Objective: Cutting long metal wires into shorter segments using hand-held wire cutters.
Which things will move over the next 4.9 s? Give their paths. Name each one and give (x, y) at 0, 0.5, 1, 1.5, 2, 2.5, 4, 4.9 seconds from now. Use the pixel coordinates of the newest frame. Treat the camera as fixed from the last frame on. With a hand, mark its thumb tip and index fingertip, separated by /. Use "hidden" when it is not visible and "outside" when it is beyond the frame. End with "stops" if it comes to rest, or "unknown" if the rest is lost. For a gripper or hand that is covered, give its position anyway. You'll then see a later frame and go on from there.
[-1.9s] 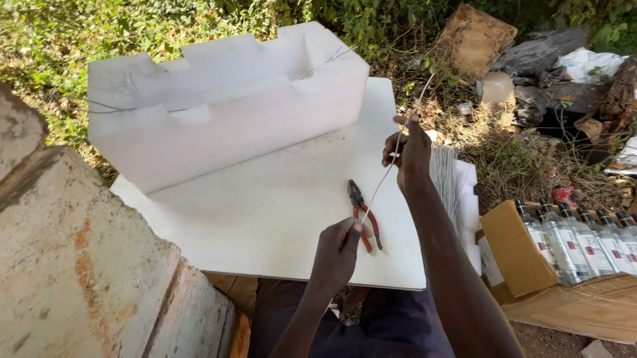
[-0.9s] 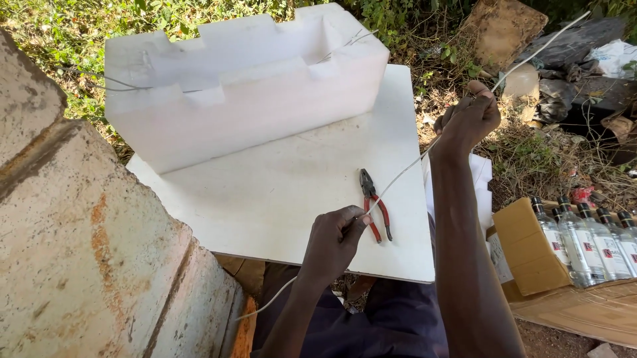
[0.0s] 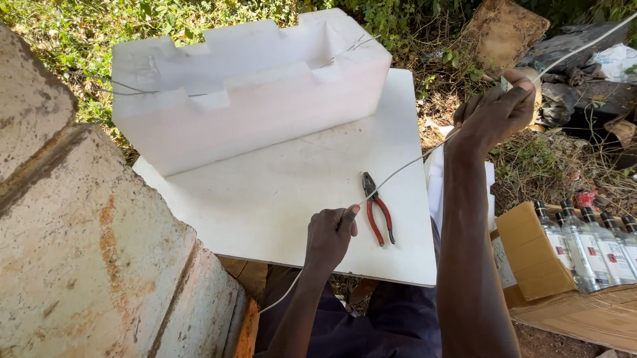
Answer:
long silver metal wire: (418, 159) (422, 162) (423, 164) (428, 151) (409, 146) (423, 149) (282, 197) (268, 190)
red-handled cutting pliers: (375, 203) (375, 203) (375, 203) (375, 203) (375, 203) (375, 203) (373, 206) (410, 227)
left hand: (357, 205)/(350, 239) (358, 213)/(356, 244) (364, 222)/(360, 216) (359, 207)/(366, 228) (365, 213)/(366, 239) (366, 221)/(363, 243) (346, 189)/(347, 184) (341, 186)/(334, 196)
right hand: (529, 86)/(502, 78) (533, 91)/(514, 80) (526, 109)/(509, 95) (485, 109)/(462, 97) (417, 129)/(397, 144) (425, 144)/(404, 155) (363, 220)/(385, 206) (402, 243)/(411, 223)

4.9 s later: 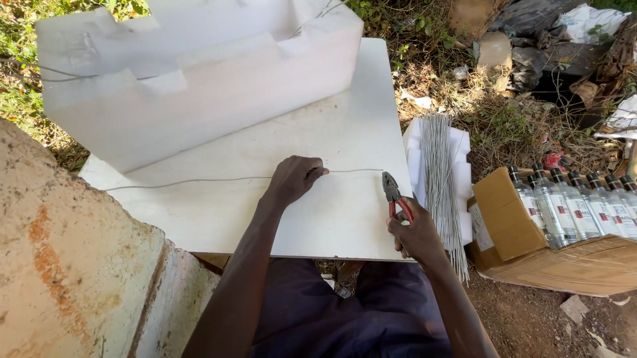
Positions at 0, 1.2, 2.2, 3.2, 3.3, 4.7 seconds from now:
red-handled cutting pliers: (397, 206) (394, 169) (379, 170) (381, 175) (384, 174) (388, 187)
right hand: (390, 221)/(397, 200) (393, 185)/(392, 154) (383, 192)/(380, 158) (384, 195)/(382, 167) (385, 192)/(385, 165) (389, 209)/(394, 180)

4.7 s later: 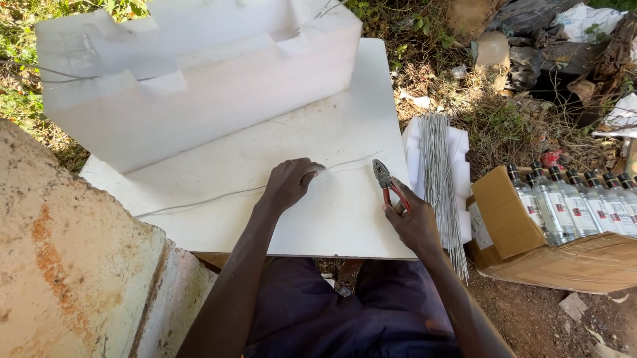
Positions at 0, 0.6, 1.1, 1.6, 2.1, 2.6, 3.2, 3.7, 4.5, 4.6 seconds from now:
red-handled cutting pliers: (389, 187) (388, 188) (392, 174) (383, 164) (375, 177) (373, 165) (375, 181) (379, 184) (359, 180) (361, 176)
left hand: (315, 171)/(308, 183) (316, 175)/(310, 186) (315, 166)/(323, 168) (315, 167)/(325, 160) (319, 170)/(326, 166) (319, 169)/(324, 168) (317, 175)/(317, 168) (291, 179)/(295, 177) (297, 175)/(301, 171) (298, 175)/(301, 170)
right hand: (390, 209)/(395, 180) (390, 208)/(394, 179) (392, 194)/(395, 163) (386, 181)/(383, 154) (381, 193)/(376, 169) (377, 184)/(374, 153) (379, 200)/(377, 173) (381, 205)/(381, 175) (366, 198)/(360, 173) (366, 190)/(361, 161)

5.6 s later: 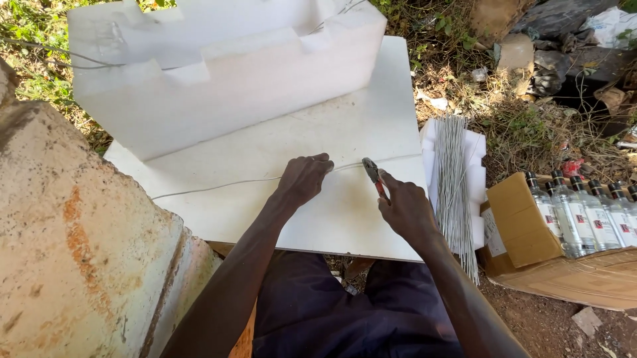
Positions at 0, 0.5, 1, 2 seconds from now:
red-handled cutting pliers: (379, 184) (380, 177) (376, 187) (403, 184)
left hand: (325, 170)/(322, 179) (324, 171)/(331, 176) (316, 175)/(318, 173) (306, 176)/(307, 179)
right hand: (383, 201)/(381, 175) (384, 195)/(382, 166) (381, 207)/(378, 177) (397, 203)/(408, 177)

